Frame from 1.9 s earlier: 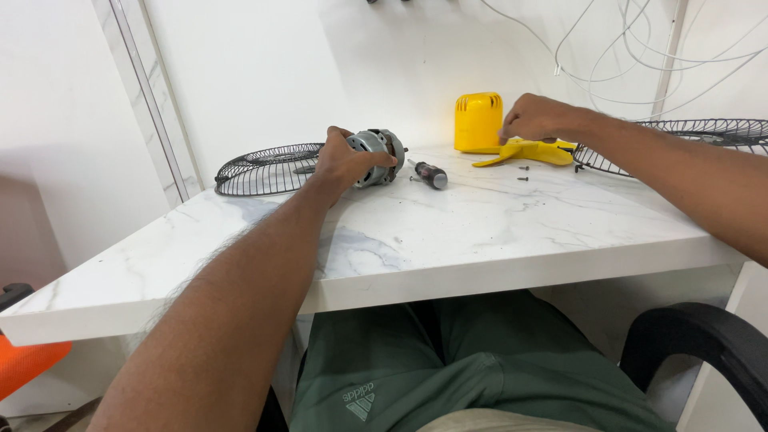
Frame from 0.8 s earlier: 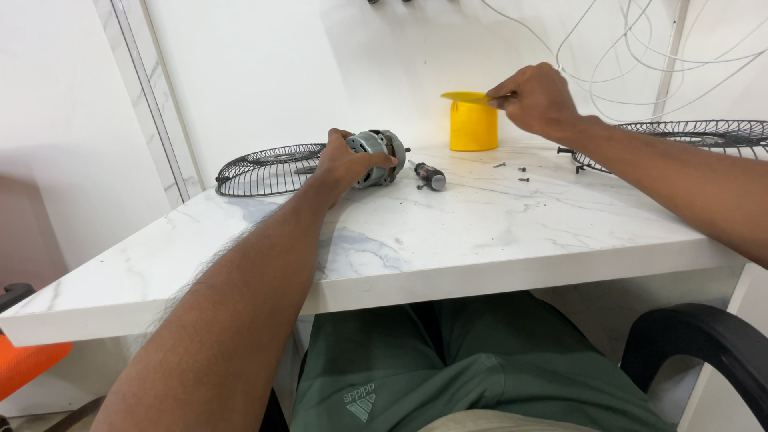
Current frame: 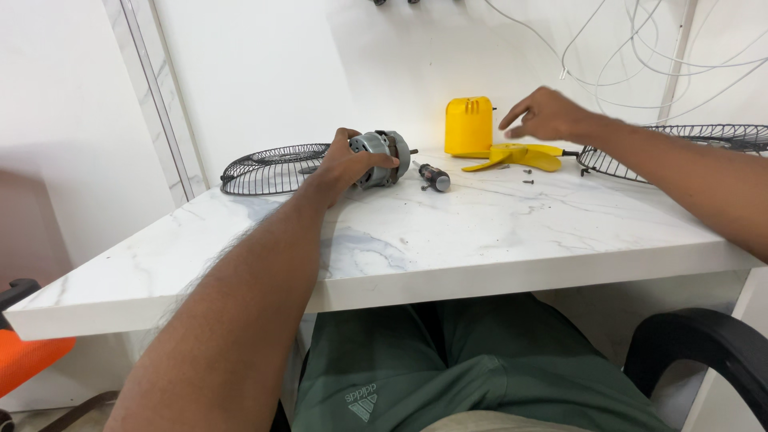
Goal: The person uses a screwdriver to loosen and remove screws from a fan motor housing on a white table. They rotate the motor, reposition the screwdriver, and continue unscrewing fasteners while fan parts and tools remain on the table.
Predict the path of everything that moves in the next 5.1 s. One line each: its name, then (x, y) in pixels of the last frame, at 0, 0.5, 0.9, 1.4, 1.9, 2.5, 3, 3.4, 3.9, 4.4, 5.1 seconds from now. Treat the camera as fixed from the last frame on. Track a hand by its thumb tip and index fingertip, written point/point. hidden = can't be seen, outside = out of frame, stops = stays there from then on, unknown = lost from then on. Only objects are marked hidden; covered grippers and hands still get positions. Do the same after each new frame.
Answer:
grey fan motor: (382, 158) (381, 159) (384, 158) (379, 159) (382, 159) (384, 158) (422, 154) stops
black wire fan grille: (686, 146) (686, 146) (682, 145) (665, 120) (627, 123) (560, 151) (563, 147) stops
black wire fan grille: (286, 169) (286, 169) (286, 169) (286, 169) (286, 169) (286, 169) (286, 169) (288, 169) (291, 166) (301, 171) (285, 175)
left hand: (393, 167)/(354, 137) (380, 143)/(350, 139) (384, 139)/(359, 144) (380, 139)/(353, 144) (383, 143)/(354, 146) (384, 143)/(351, 152) (402, 129)/(391, 143) (356, 183)/(337, 162) (357, 181)/(318, 147) (356, 175)/(333, 159) (375, 175)/(355, 159)
right hand: (506, 138)/(500, 130) (564, 139)/(583, 127) (578, 154)/(571, 150) (551, 115)/(551, 109) (534, 111)/(531, 109) (481, 147)/(481, 144) (471, 150)/(471, 147) (469, 160)/(466, 157) stops

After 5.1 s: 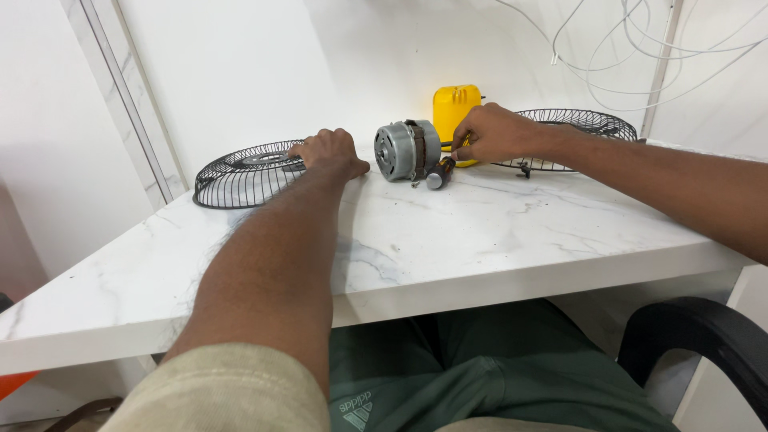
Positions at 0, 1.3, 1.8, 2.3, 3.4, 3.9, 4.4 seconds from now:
left hand: (361, 171)/(340, 155) (356, 158)/(361, 149) (360, 126)/(361, 123) (375, 152)/(381, 142) (387, 133)/(388, 128) (389, 122)/(387, 127) (399, 127)/(394, 131)
right hand: (458, 158)/(458, 152) (480, 129)/(464, 134) (462, 125)/(458, 127) (452, 141)/(444, 134) (444, 131)/(445, 117) (443, 137)/(444, 127) (442, 136)/(437, 127)

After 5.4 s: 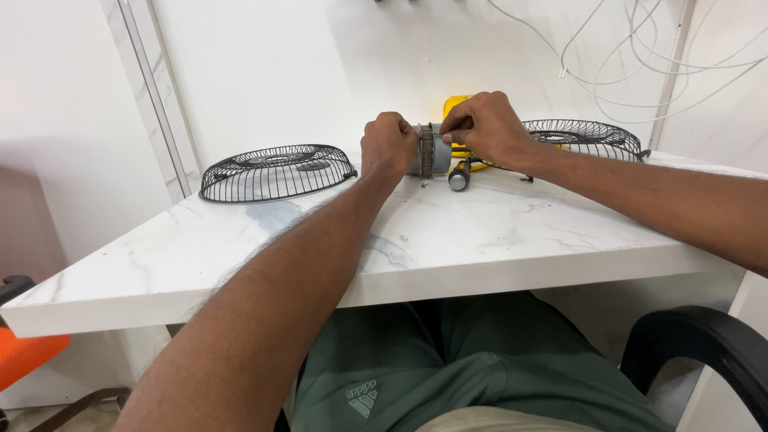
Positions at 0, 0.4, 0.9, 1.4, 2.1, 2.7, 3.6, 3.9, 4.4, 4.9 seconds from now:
right hand: (449, 141)/(446, 134) (448, 134)/(440, 131) (446, 138)/(444, 135) (439, 140)/(430, 131) stops

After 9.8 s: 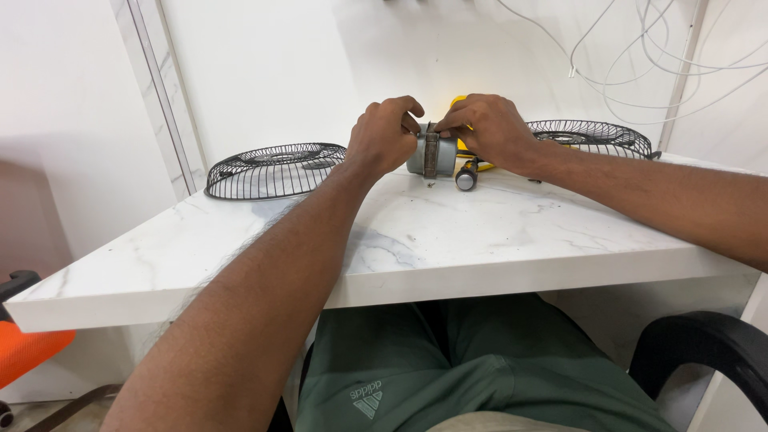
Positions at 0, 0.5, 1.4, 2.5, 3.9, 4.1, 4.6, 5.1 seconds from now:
grey fan motor: (432, 152) (433, 152) (432, 150) (437, 146) (411, 150) (412, 150) (404, 150) (391, 150)
red and black screwdriver: (467, 176) (467, 176) (467, 176) (467, 176) (487, 161) (481, 141) (472, 125) (474, 129)
left hand: (399, 133)/(420, 115) (403, 127)/(414, 107) (396, 116)/(409, 102) (443, 164)/(429, 116) (416, 165)/(391, 124) (417, 168)/(390, 126) (408, 166)/(386, 125) (388, 150)/(378, 129)
right hand: (449, 133)/(439, 132) (446, 134)/(440, 131) (445, 132)/(440, 129) (485, 119)/(477, 115) (477, 154)/(490, 165) (482, 132)/(486, 146) (479, 127)/(471, 120) (484, 125)/(478, 126)

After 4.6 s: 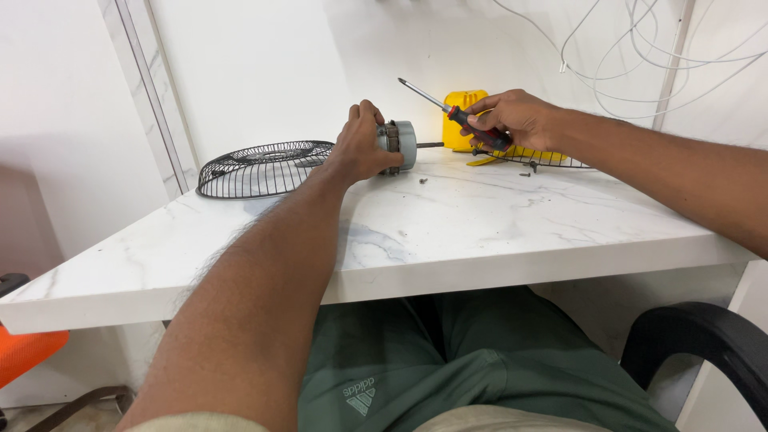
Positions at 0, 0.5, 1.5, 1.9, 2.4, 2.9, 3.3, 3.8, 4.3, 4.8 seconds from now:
left hand: (401, 163)/(378, 122) (381, 146)/(370, 126) (371, 134)/(367, 134) (370, 134)/(367, 132) (369, 134)/(365, 133) (369, 132)/(368, 132) (369, 132)/(370, 131) (370, 134)/(366, 133) (375, 134)/(372, 131) (377, 134)/(376, 133)
right hand: (470, 122)/(462, 116) (475, 120)/(470, 121) (472, 137)/(465, 122) (469, 135)/(461, 119) (481, 94)/(477, 111) (482, 97)/(485, 120) (483, 102)/(478, 106) (483, 98)/(486, 107) (486, 104)/(489, 112) (489, 110)/(483, 110)

